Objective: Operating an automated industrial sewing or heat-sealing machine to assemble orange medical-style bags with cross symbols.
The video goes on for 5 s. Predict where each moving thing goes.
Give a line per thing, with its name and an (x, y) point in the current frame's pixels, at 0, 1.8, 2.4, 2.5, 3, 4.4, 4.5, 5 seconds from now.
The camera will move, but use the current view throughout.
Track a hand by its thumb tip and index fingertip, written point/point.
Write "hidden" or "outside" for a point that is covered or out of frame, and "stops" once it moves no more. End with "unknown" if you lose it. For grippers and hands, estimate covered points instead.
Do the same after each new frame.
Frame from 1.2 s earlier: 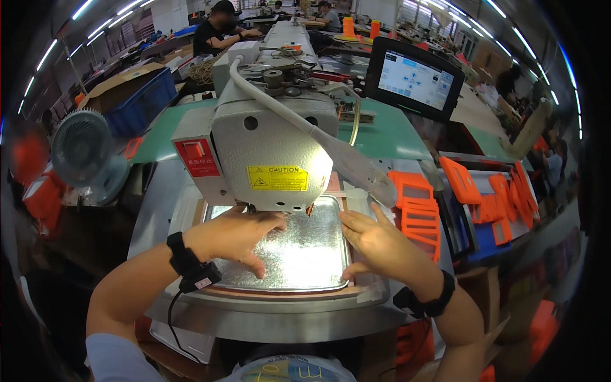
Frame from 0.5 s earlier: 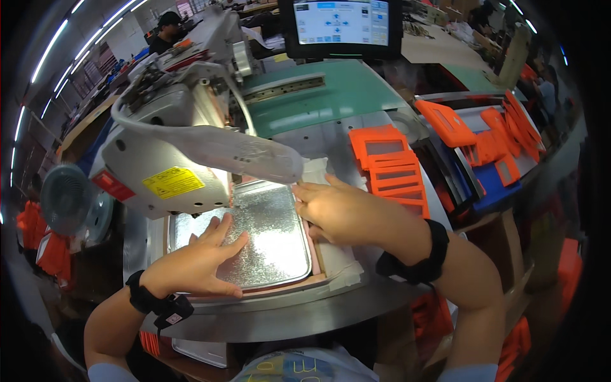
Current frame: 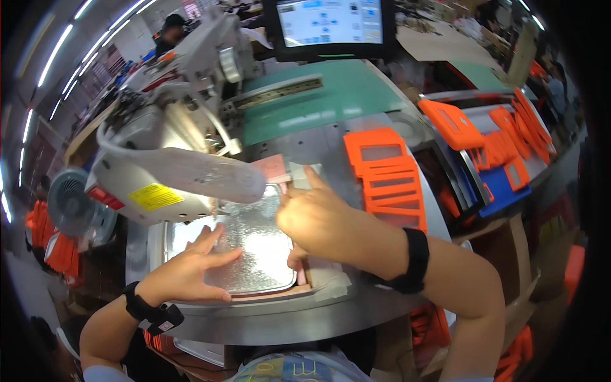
orange first-aid case shell with silver lining: (234, 244) (237, 250) (238, 250) (237, 249) (227, 252) (221, 238) (223, 237) (245, 235)
left hand: (228, 304)/(240, 254) (255, 298)/(262, 253) unknown
right hand: (299, 260)/(295, 226) (321, 269)/(299, 200) (318, 270)/(296, 201) (318, 270)/(296, 201) (311, 273)/(290, 205) (254, 220)/(259, 198) (257, 209)/(263, 193) (267, 197)/(263, 184)

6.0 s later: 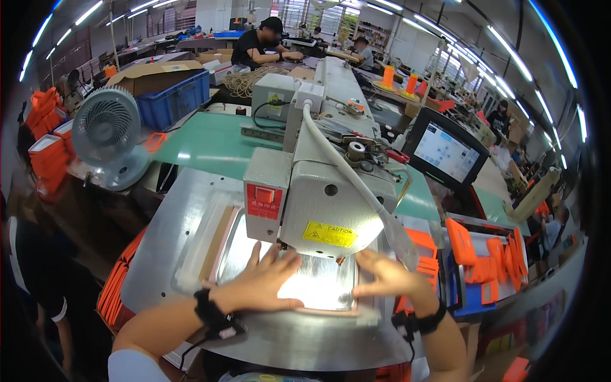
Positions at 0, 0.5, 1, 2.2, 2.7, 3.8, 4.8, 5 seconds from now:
orange first-aid case shell with silver lining: (291, 267) (284, 275) (245, 268) (183, 231) (162, 237) (107, 298) (168, 333) (170, 331)
left hand: (300, 301)/(294, 258) (223, 272)/(217, 248) (194, 306)/(183, 260) (168, 269)/(182, 270) (159, 277)/(166, 280) (133, 285)/(145, 270) (152, 342)/(136, 334) (153, 343)/(135, 338)
right hand: (353, 298)/(354, 250) (341, 304)/(355, 276) (315, 295)/(320, 280) (341, 256)/(339, 258) (309, 295)/(309, 297) (306, 300)/(307, 303) (307, 300)/(306, 304) (314, 304)/(313, 307)

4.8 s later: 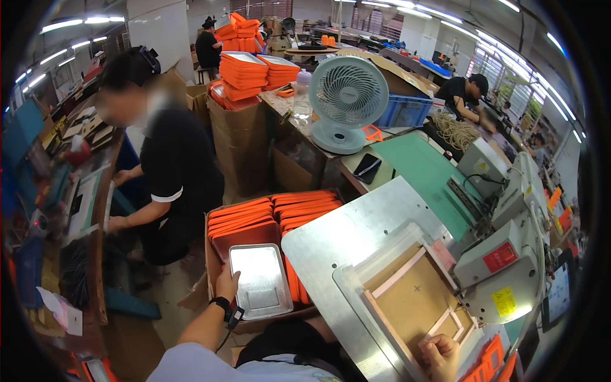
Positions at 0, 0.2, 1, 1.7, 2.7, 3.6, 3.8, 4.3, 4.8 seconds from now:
orange-framed clear window pocket: outside outside outside outside (442, 343) (436, 340) stops
left hand: (238, 274)/(230, 258) (236, 275)/(224, 258) (412, 315)/(402, 320) (424, 265)/(418, 273) (402, 332)/(427, 325) (405, 330)/(425, 326) (405, 329)/(425, 325) (419, 334)/(440, 326) (412, 335)/(434, 333)
right hand: (428, 343)/(424, 345) (424, 349)/(421, 351) outside/(456, 368) outside (453, 337)/(456, 318) (445, 333)/(452, 324) (445, 328)/(453, 319) (443, 332)/(448, 323) (430, 355)/(450, 330)

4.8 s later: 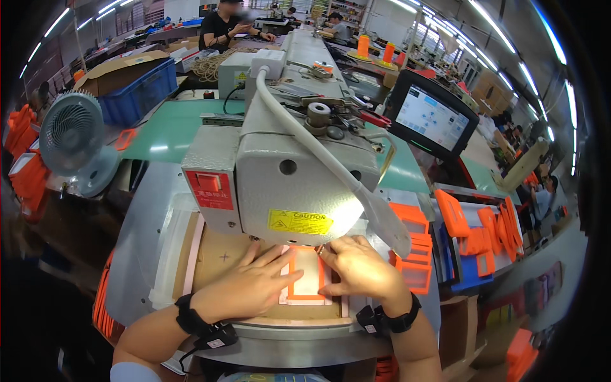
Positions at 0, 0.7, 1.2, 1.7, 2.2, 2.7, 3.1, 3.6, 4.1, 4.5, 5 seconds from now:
orange first-aid case shell with silver lining: hidden hidden (423, 341) (429, 344) (426, 342) (452, 339) (490, 332) (420, 330) (286, 333) (267, 288) (267, 269)
left hand: (277, 293)/(299, 273) (276, 304)/(300, 296) (264, 297)/(291, 289) (269, 299)/(286, 296) (256, 298)/(286, 294) (264, 299)/(288, 295) (263, 298)/(284, 295) outside/(343, 368) (212, 364)/(206, 352) (203, 322)/(203, 307) (208, 312)/(219, 304)
right hand: (323, 289)/(320, 252) (336, 296)/(335, 247) (423, 359)/(426, 359) (427, 362)/(428, 364) (410, 365)/(416, 365) (449, 360)/(447, 360) (485, 361)/(483, 357) (443, 380)/(456, 372) (384, 365)/(393, 358) (356, 323)/(359, 311) (349, 314)/(340, 305)

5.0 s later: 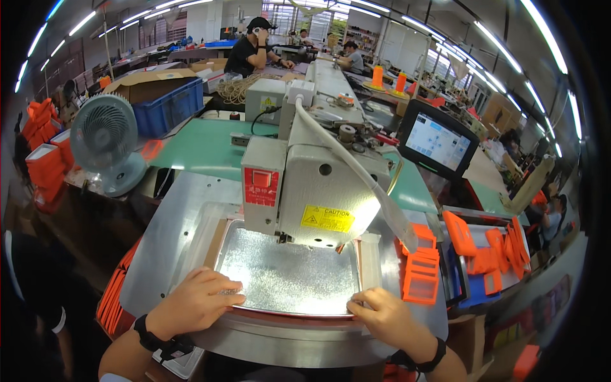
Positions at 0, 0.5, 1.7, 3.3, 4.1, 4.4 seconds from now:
left hand: (228, 309)/(240, 302) (230, 307)/(243, 302) (269, 302)/(305, 250) (283, 327)/(297, 291) (290, 327)/(311, 299) (292, 324)/(309, 297)
right hand: (361, 318)/(354, 308) (358, 321)/(353, 312) (353, 327)/(350, 313) (348, 300)/(343, 259) (355, 319)/(358, 261) (355, 316)/(358, 255)

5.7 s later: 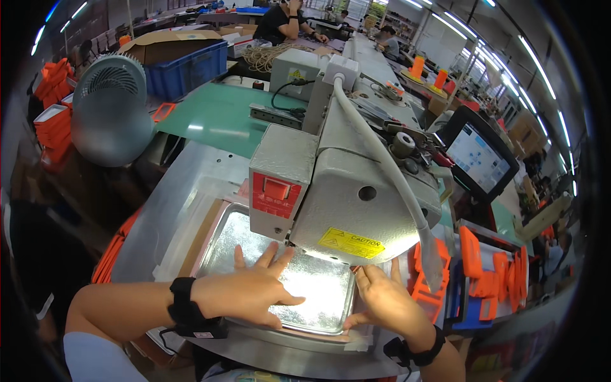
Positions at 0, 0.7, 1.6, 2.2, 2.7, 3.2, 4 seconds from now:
orange first-aid case shell with silver lining: (282, 275) (265, 261) (299, 266) (319, 269) (308, 261) (293, 273) (258, 266)
left hand: (277, 328)/(300, 302) (256, 310)/(281, 288) (261, 235)/(265, 242) (301, 269)/(294, 253) (302, 271)/(299, 247) (273, 304)/(288, 277) (182, 269)/(188, 225)
right hand: (343, 329)/(359, 266) (323, 320)/(343, 270) (360, 261)/(347, 235) (366, 269)/(362, 226) (356, 275)/(360, 226) (351, 318)/(365, 262) (325, 296)/(335, 281)

